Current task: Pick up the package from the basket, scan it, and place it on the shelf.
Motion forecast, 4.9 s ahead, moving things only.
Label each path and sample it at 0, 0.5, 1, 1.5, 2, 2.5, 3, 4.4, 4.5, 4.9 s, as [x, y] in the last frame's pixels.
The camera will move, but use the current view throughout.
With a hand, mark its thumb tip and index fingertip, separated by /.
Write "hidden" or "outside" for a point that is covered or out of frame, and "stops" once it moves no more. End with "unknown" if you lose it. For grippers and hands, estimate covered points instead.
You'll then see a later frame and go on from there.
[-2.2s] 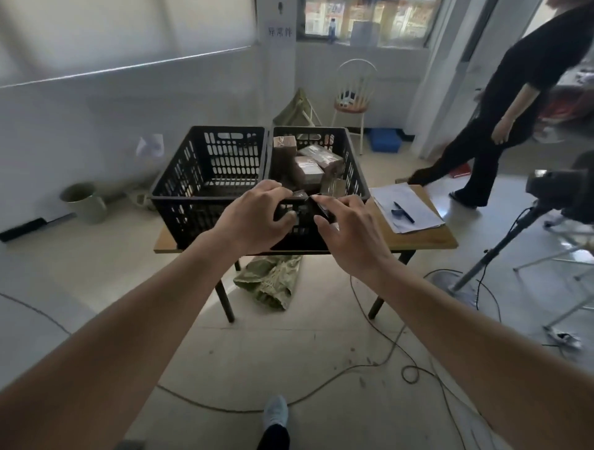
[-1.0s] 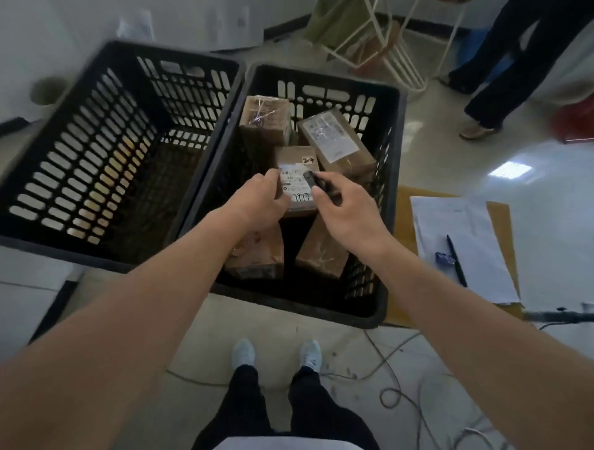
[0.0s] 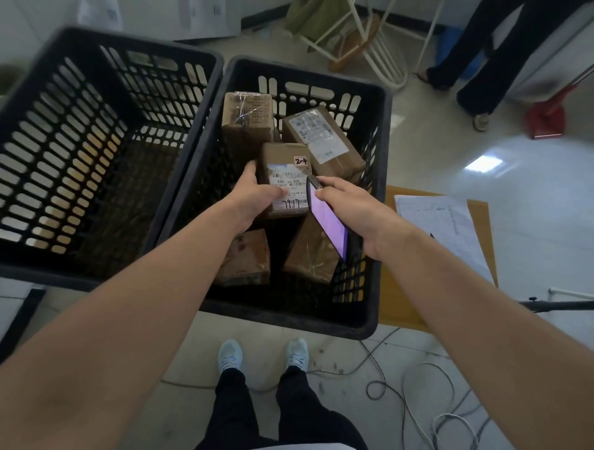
black handheld scanner: [328, 219] [323, 216] [290, 197] [262, 222] [261, 234] [229, 242] [182, 253] [237, 249] [230, 238] [205, 98]
small cardboard box with handwritten label: [286, 179] [281, 172] [248, 136] [209, 112] [208, 114] [181, 121] [130, 119] [151, 116] [146, 116] [75, 106]
left hand: [288, 196]/[270, 167] [276, 187]/[257, 138] [236, 167]/[225, 95] [196, 149]/[177, 62] [194, 152]/[181, 62] [166, 155]/[150, 62] [115, 148]/[100, 59] [140, 153]/[112, 49] [135, 153]/[102, 48] [70, 159]/outside
right hand: [321, 190]/[315, 181] [312, 182]/[303, 174] [281, 201]/[268, 176] [255, 229]/[239, 202] [251, 242]/[235, 217] [220, 251]/[208, 219] [169, 263]/[167, 224] [225, 261]/[207, 223] [219, 250]/[203, 211] [202, 109]/[202, 54]

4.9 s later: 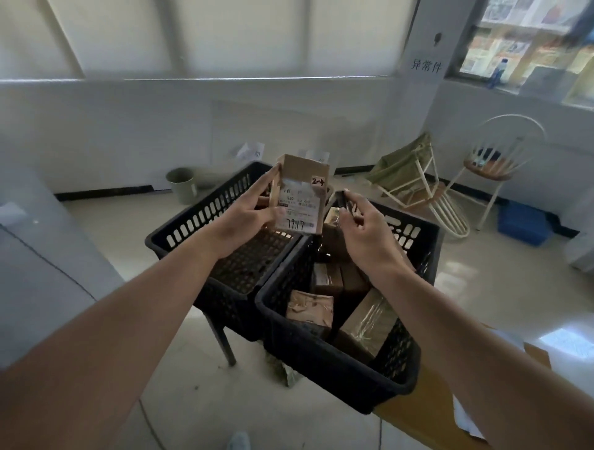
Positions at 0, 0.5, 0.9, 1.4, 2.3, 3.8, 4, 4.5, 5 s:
black handheld scanner: [343, 202] [270, 185] [46, 220] hidden hidden hidden hidden hidden hidden
small cardboard box with handwritten label: [301, 195] [226, 204] outside hidden hidden hidden hidden hidden hidden
left hand: [284, 212]/[285, 163] [204, 233]/[185, 175] outside unknown
right hand: [343, 206]/[346, 187] [262, 187]/[249, 158] [45, 258]/[21, 203] unknown

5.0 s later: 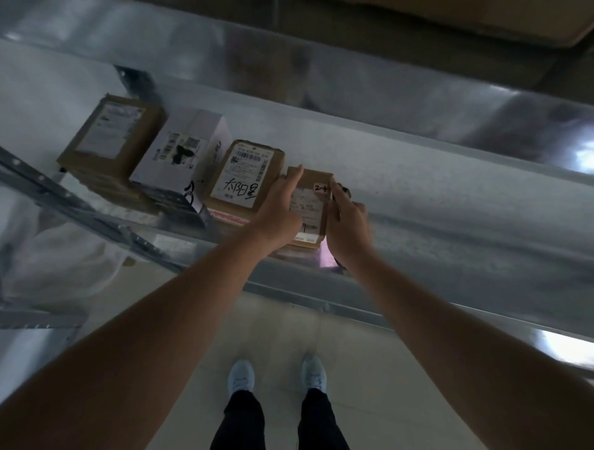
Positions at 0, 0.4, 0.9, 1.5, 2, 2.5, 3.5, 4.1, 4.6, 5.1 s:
black handheld scanner: [342, 209] [339, 197] [369, 217] outside hidden hidden hidden hidden hidden hidden
left hand: [291, 221]/[300, 165] [296, 216]/[304, 164] [323, 244]/[314, 196] outside unknown
right hand: [335, 197]/[335, 177] [338, 196]/[341, 173] [365, 227]/[362, 189] outside unknown

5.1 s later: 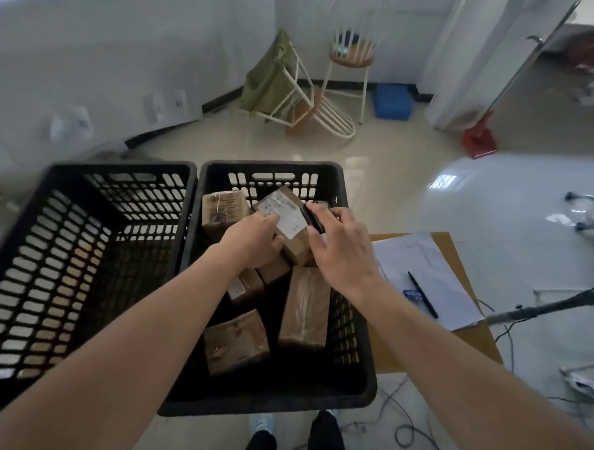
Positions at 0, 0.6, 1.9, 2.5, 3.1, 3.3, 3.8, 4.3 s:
black handheld scanner: [313, 218] [335, 196] [326, 210] [321, 225] [310, 237] [308, 248] [290, 258] [279, 261]
long cardboard box with white shipping label: [287, 221] [292, 220] [297, 223] [295, 199] [277, 178] [273, 180] [254, 197] [243, 200]
left hand: [282, 236]/[275, 224] [313, 232]/[264, 207] [311, 234]/[273, 203] [295, 231]/[283, 165] [263, 217]/[261, 142] [252, 217]/[255, 142] [228, 225]/[235, 154] [218, 232]/[220, 159]
right hand: [313, 226]/[313, 201] [335, 202]/[333, 180] [326, 216]/[323, 193] [319, 227]/[312, 204] [307, 241]/[299, 217] [309, 253]/[299, 229] [304, 267]/[294, 252] [294, 273]/[283, 254]

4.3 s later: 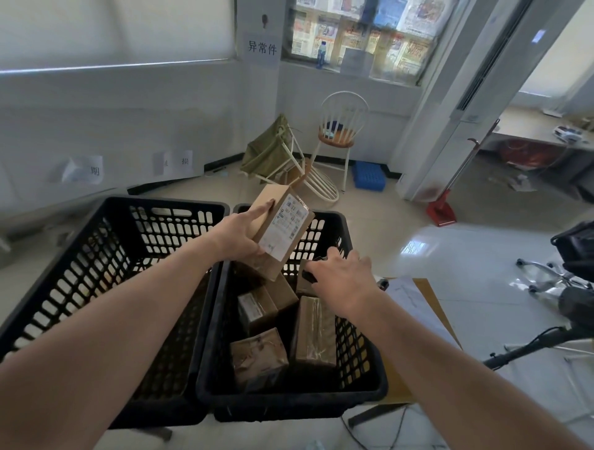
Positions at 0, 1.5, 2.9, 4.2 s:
black handheld scanner: [310, 275] [184, 299] hidden hidden
long cardboard box with white shipping label: [277, 231] [86, 378] hidden hidden
left hand: [263, 251]/[270, 197] [73, 425]/outside unknown
right hand: [322, 284]/[312, 270] [172, 306]/[140, 253] unknown

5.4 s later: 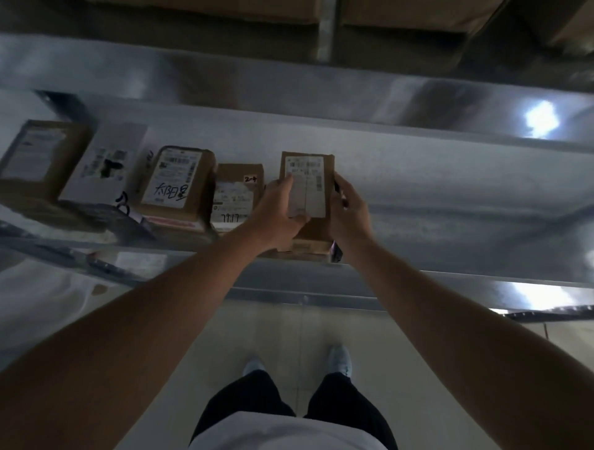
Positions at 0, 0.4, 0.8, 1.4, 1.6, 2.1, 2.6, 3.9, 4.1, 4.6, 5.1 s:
black handheld scanner: [340, 204] [333, 195] [344, 178] [519, 245] outside outside hidden hidden hidden outside outside
left hand: [308, 218]/[292, 176] [302, 208]/[290, 172] [305, 198]/[298, 154] [470, 247]/[480, 193] outside unknown
right hand: [335, 186]/[333, 172] [326, 178]/[326, 165] [338, 178]/[344, 157] [513, 255]/[524, 211] outside unknown

